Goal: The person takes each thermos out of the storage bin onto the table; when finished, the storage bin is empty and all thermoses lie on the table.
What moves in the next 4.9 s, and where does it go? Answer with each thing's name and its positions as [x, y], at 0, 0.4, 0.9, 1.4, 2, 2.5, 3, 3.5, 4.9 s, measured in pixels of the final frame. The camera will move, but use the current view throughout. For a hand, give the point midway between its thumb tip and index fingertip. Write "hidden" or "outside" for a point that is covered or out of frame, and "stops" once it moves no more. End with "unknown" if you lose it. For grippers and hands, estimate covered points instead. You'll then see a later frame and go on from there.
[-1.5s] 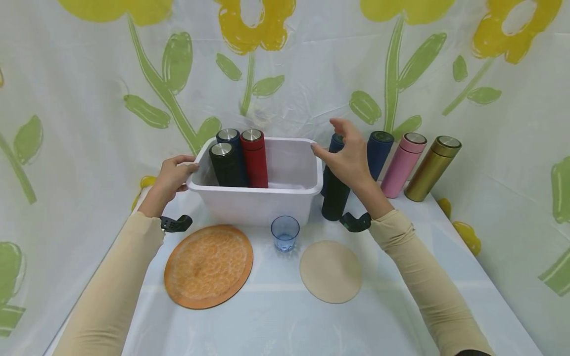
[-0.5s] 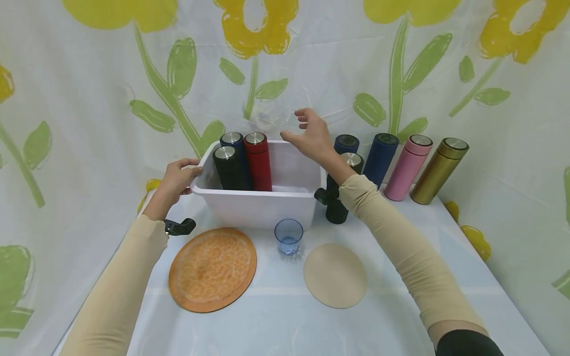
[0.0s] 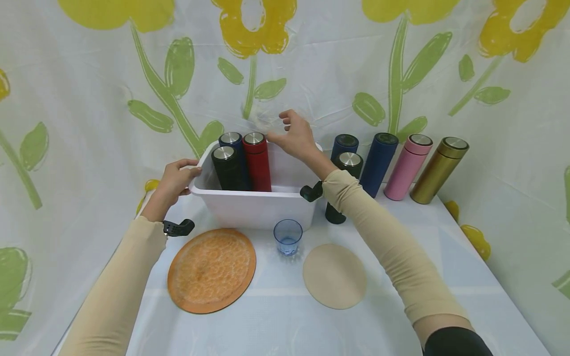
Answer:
red thermos: [258, 163] [258, 163] [258, 163] [258, 163] [258, 164] [258, 166] [258, 166] [259, 166] [266, 149]
right hand: [271, 124] [262, 127] [255, 131] [248, 135] [248, 141] [250, 150] [250, 154] [250, 152] [261, 133]

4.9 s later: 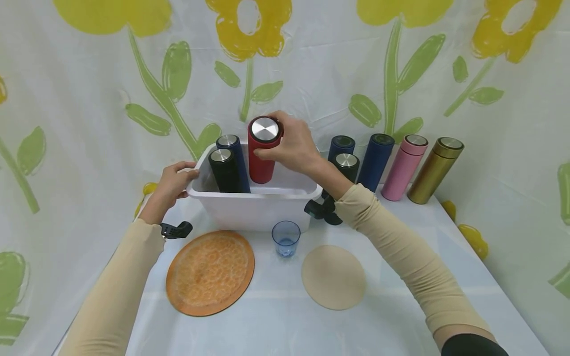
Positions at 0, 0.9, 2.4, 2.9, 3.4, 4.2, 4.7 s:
red thermos: [263, 150] [273, 138] [323, 156] [340, 167] [358, 178] [372, 197] [371, 202]
right hand: [257, 135] [273, 123] [334, 146] [352, 160] [376, 171] [385, 185] [384, 189]

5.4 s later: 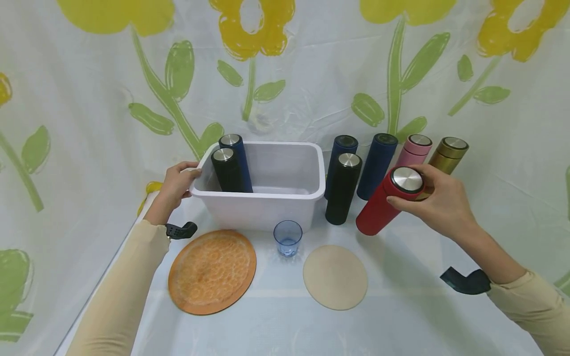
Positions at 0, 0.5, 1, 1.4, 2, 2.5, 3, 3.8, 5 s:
red thermos: [387, 202] [391, 199] [390, 196] [389, 194] [389, 193] stops
right hand: [399, 184] [404, 180] [400, 176] [399, 175] [398, 174] [394, 171] [390, 166] [398, 166] [343, 142]

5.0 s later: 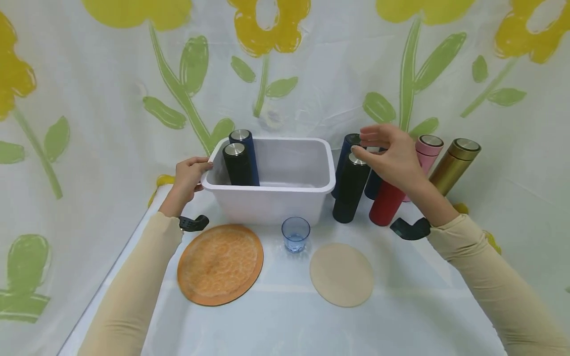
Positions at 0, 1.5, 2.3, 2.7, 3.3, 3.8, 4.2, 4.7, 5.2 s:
right hand: [355, 139] [290, 156] [266, 160] [257, 160] [249, 158] [241, 155] [239, 155] [236, 156] [236, 160]

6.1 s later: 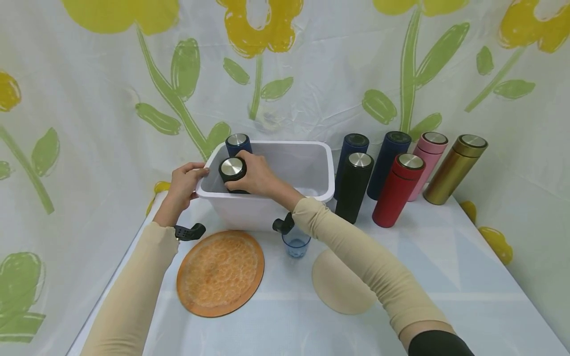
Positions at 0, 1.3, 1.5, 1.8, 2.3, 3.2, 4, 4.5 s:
black thermos: [236, 176] [244, 165] [246, 161] [252, 157] [264, 151] [301, 161] [357, 176] [383, 190]
right hand: [227, 173] [235, 151] [239, 146] [244, 142] [260, 139] [307, 158] [371, 178] [401, 191]

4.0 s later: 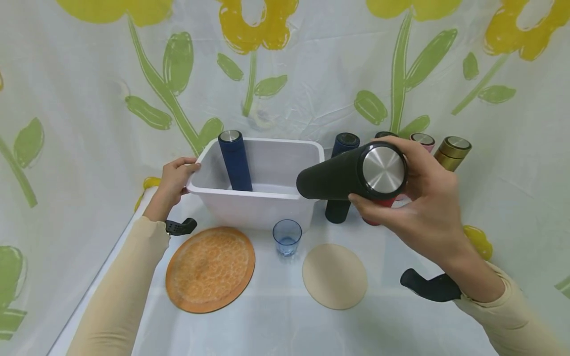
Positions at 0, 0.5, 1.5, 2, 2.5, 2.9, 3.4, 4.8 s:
black thermos: [349, 174] [373, 188] [406, 206] [418, 207] [431, 204] [432, 198] [425, 193] [420, 190]
right hand: [363, 176] [390, 189] [421, 198] [432, 195] [445, 188] [445, 180] [436, 173] [434, 167]

